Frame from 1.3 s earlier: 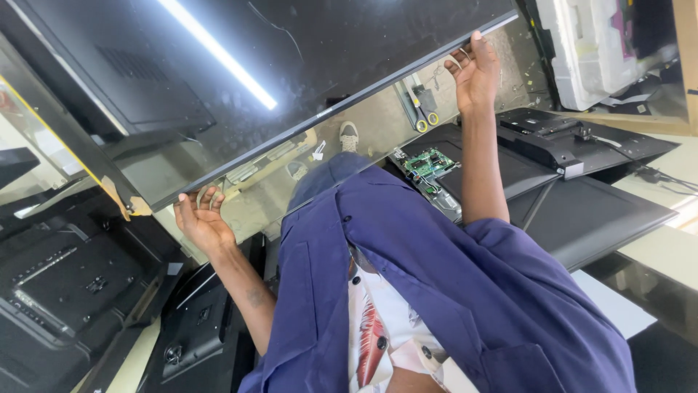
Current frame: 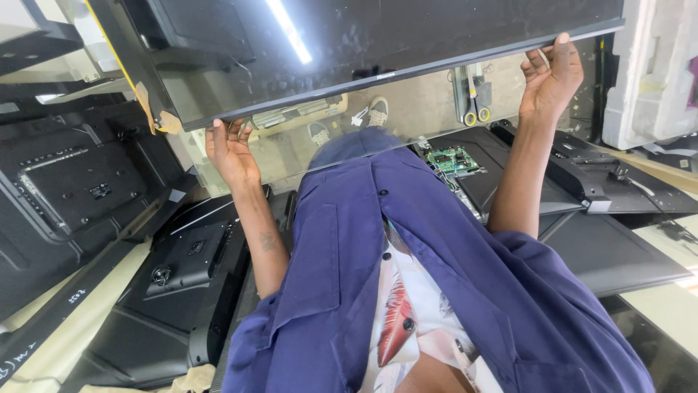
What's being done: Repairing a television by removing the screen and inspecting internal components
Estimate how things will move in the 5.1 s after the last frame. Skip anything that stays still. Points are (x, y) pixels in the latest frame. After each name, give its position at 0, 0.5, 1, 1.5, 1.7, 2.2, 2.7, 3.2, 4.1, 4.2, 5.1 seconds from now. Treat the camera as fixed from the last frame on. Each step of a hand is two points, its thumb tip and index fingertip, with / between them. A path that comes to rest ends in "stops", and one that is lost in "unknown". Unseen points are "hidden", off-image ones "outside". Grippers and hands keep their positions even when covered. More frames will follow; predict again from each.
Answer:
black flat-screen television: (338, 38) (350, 4) (348, 35) (345, 36) (346, 39) (369, 40) (380, 38) (356, 31) (355, 26) (343, 10) outside
left hand: (218, 121)/(219, 120) (217, 120)/(217, 119) (217, 120)/(219, 120) (218, 120)/(219, 119) (217, 122)/(219, 122) (220, 123)/(219, 122) (220, 122)/(220, 124) (218, 128)/(219, 128) (211, 135)/(212, 128) (206, 135)/(207, 126) (200, 135)/(202, 129)
right hand: (565, 35)/(553, 50) (563, 32)/(553, 39) (436, 84)/(437, 79) (422, 74)/(424, 76) (424, 77)/(426, 76) (433, 69)/(444, 87) (437, 68)/(442, 77) (453, 67)/(464, 85) (487, 60)/(493, 78) (500, 59)/(500, 77) (513, 59)/(509, 77)

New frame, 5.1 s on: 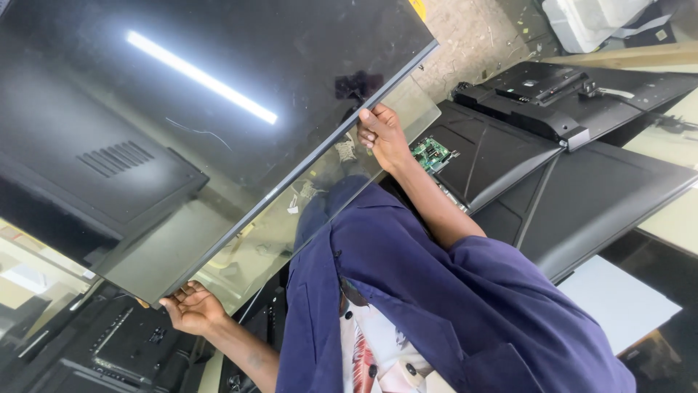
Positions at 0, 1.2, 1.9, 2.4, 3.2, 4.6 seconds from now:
black flat-screen television: (185, 109) (188, 113) (180, 114) (181, 112) (250, 155) (203, 171)
right hand: (362, 113)/(371, 125) (380, 95)/(383, 100) (399, 79)/(399, 90) (426, 57)/(429, 78) (432, 62)/(422, 79) (426, 67)/(418, 79)

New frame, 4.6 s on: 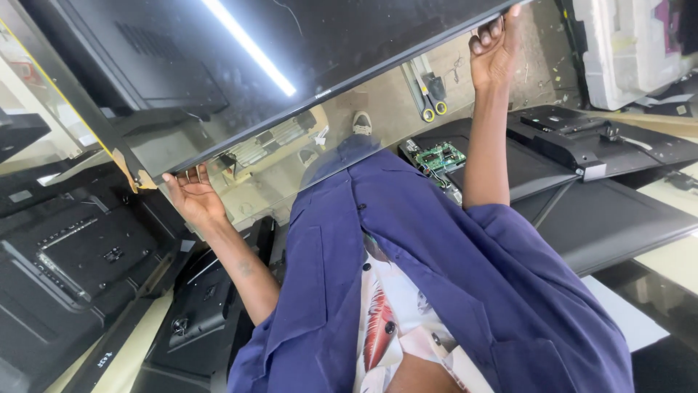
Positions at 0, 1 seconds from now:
black flat-screen television: (256, 55) outside
left hand: (166, 178)/(171, 167) (300, 214)/(294, 218)
right hand: (514, 10)/(499, 24) (438, 144)/(438, 136)

